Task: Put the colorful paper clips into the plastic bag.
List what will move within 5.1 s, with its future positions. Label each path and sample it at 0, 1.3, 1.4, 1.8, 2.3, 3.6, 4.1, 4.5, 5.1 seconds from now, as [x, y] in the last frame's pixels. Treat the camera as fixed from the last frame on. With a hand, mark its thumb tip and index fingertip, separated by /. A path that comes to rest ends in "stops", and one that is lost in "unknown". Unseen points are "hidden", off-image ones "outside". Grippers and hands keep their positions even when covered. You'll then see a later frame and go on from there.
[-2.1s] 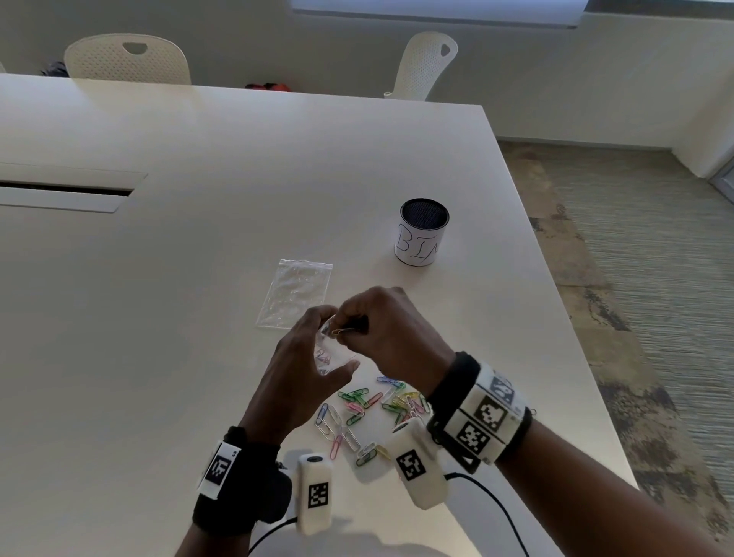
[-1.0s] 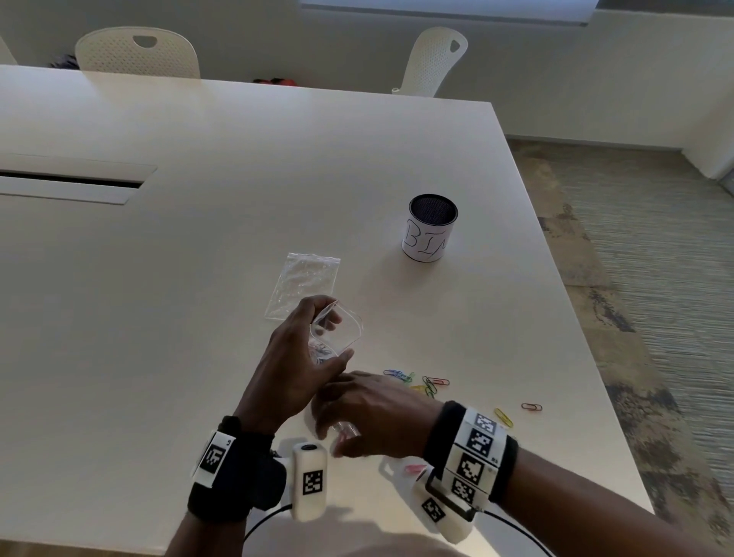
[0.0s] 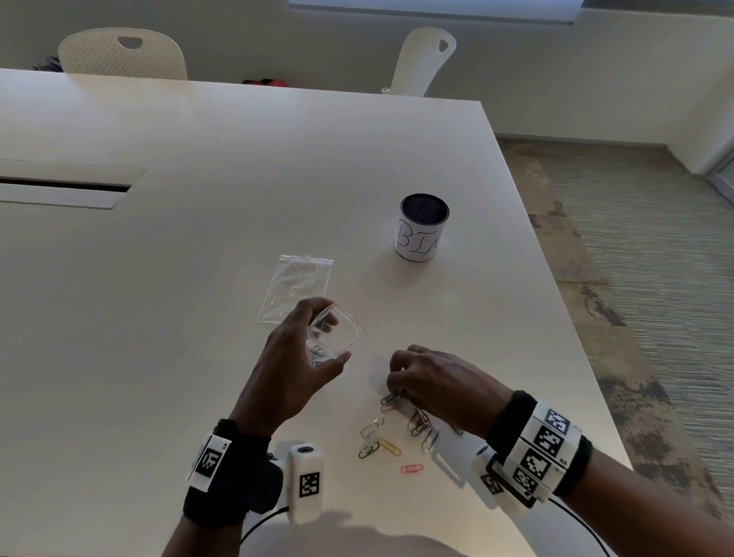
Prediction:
colorful paper clips: [404, 418] [404, 397] [404, 397] [404, 397] [415, 378] [419, 402] stops
right hand: [397, 394]/[386, 392] [343, 322]/[337, 315] [340, 324]/[334, 317] [375, 318]/[368, 311] [382, 444]/[379, 441] [418, 375]/[410, 373] [355, 330]/[349, 321] [351, 319]/[343, 315] [505, 395]/[503, 385]

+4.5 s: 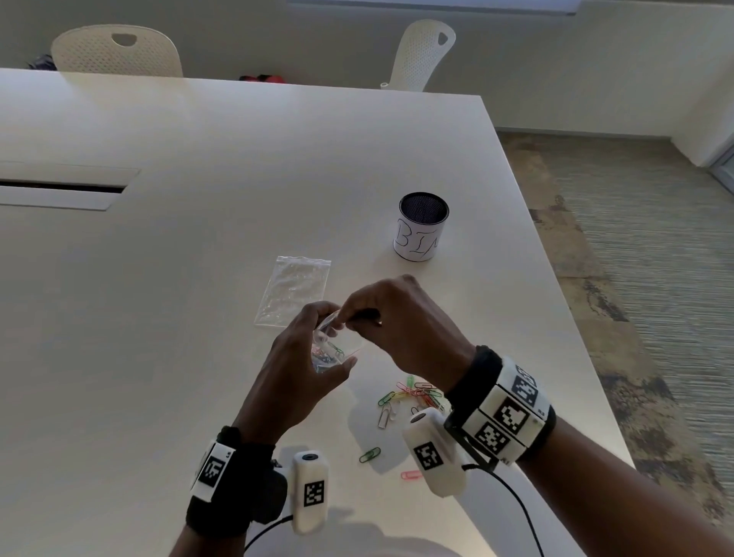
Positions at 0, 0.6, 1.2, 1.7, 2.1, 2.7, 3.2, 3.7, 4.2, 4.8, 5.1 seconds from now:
colorful paper clips: [411, 399] [411, 399] [411, 399] [420, 405] [400, 403] [410, 408] [409, 406] [409, 406] [409, 406] [402, 405] [391, 408]
right hand: [348, 324]/[341, 320] [506, 399]/[505, 388] [483, 436]/[484, 417] [431, 459]/[436, 367] [415, 419]/[405, 400] [420, 390]/[417, 387] [349, 324]/[348, 316] [338, 326]/[331, 322] [437, 454]/[430, 366] [402, 407]/[403, 383] [394, 422]/[383, 391]

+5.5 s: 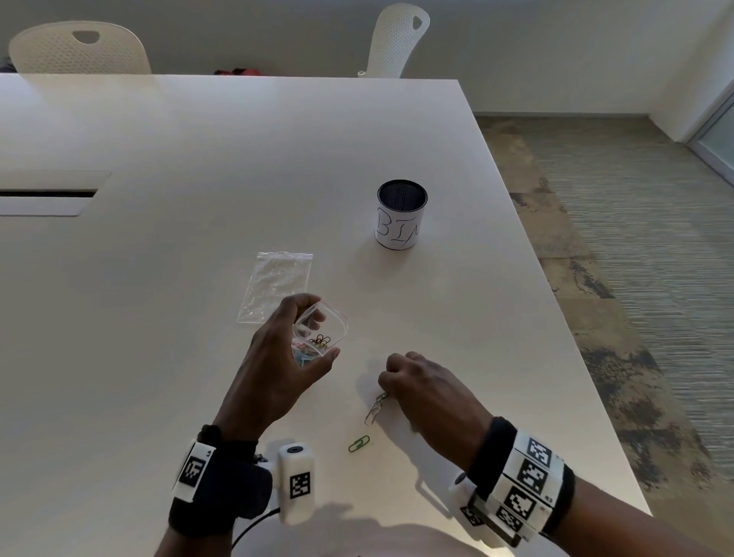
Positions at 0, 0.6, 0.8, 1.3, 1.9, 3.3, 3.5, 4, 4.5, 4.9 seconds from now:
colorful paper clips: [378, 404] [394, 399] [394, 399] [394, 399] [392, 415] [401, 397] [401, 397] [401, 397] [402, 400] [394, 408]
right hand: [407, 389]/[389, 399] [376, 322]/[371, 316] [331, 321]/[323, 319] [360, 337]/[353, 337] [384, 416]/[382, 412] [385, 336]/[384, 337] [342, 319]/[336, 318] [365, 317]/[355, 312] [414, 410]/[384, 378] [394, 383]/[391, 389]

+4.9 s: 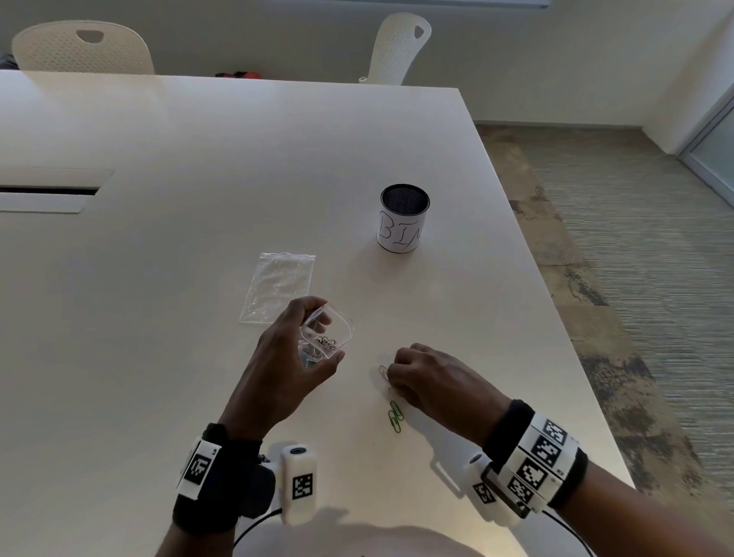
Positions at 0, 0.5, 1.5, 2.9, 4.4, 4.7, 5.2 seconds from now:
colorful paper clips: [396, 408] [398, 396] [395, 414] [314, 350] stops
right hand: [396, 384]/[393, 389] [408, 358]/[400, 359] [394, 416]/[399, 406] [325, 324]/[313, 322] [392, 368]/[386, 377] [394, 371]/[383, 370] [348, 314]/[354, 311]

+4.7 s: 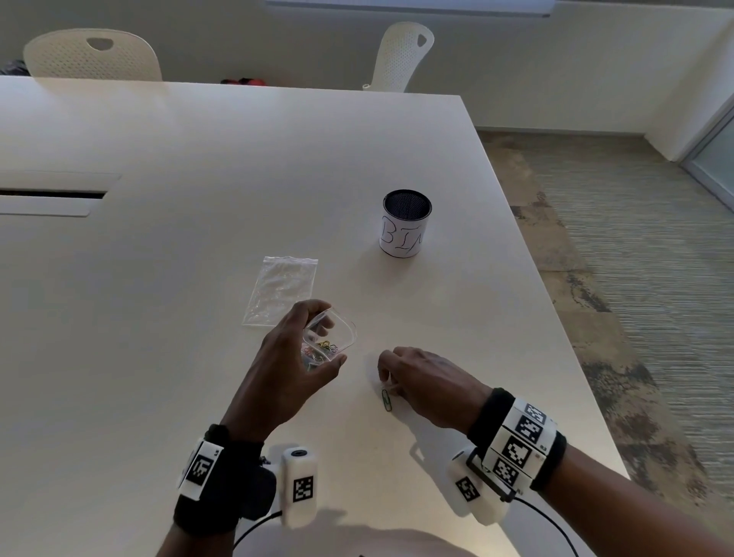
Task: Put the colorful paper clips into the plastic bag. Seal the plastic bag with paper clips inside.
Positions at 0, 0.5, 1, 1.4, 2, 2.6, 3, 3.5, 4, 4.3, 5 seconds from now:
clear zip plastic bag: [327, 340] [327, 342] [326, 342] [328, 341] [327, 341] [328, 342] [329, 342] [326, 341] [322, 344] [325, 340] [311, 335]
left hand: [344, 360]/[328, 311] [343, 361]/[328, 314] [344, 360]/[328, 313] [345, 360]/[330, 311] [342, 361]/[328, 315] [343, 362]/[329, 314] [344, 360]/[329, 311] [343, 360]/[328, 310] [344, 360]/[329, 314] [345, 360]/[327, 312] [339, 358]/[314, 298]
right hand: [396, 375]/[384, 374] [350, 318]/[357, 314] [361, 315]/[359, 313] [394, 402]/[392, 415] [401, 373]/[396, 374] [406, 391]/[404, 389] [402, 383]/[402, 381] [398, 378]/[396, 377] [335, 323]/[326, 323] [354, 311]/[346, 309] [312, 351]/[312, 347]

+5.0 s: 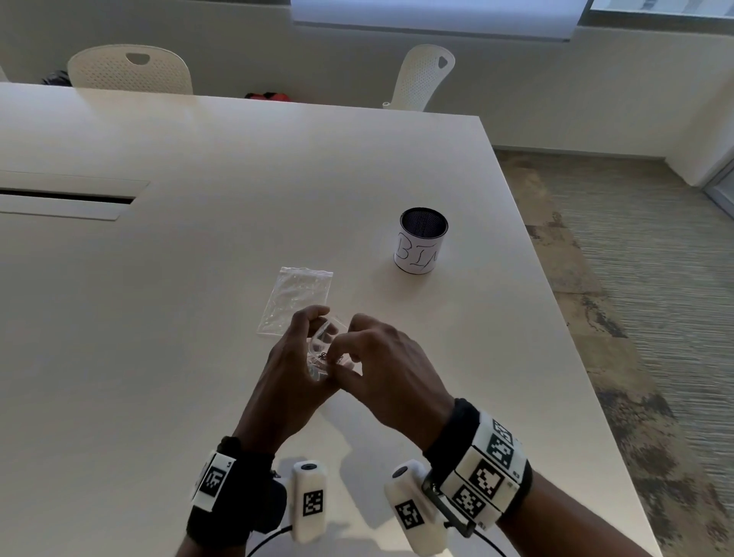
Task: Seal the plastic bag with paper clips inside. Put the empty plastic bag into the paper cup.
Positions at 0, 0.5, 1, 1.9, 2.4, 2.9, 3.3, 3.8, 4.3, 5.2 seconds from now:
clear zip plastic bag: [325, 348] [338, 349] [370, 360] [410, 389] [411, 389] [410, 387] [411, 385] [411, 377] [414, 370] [381, 323]
colorful paper clips: [320, 366] [346, 365] [363, 371] [409, 405] [409, 403] [409, 399] [409, 398] [411, 388] [410, 382] [379, 343]
left hand: [351, 372]/[329, 311] [305, 330]/[301, 307] [353, 352]/[353, 353] [415, 359]/[413, 349] [412, 357]/[411, 351] [411, 353]/[413, 345] [409, 351]/[411, 348] [396, 350]/[392, 347] [405, 348]/[397, 353] [308, 314]/[316, 309]
right hand: [326, 365]/[326, 360] [358, 327]/[356, 334] [422, 341]/[415, 341] [431, 357]/[430, 353] [426, 354]/[428, 354] [428, 351]/[429, 351] [428, 351]/[431, 355] [438, 346]/[441, 349] [431, 369]/[436, 329] [371, 339]/[391, 323]

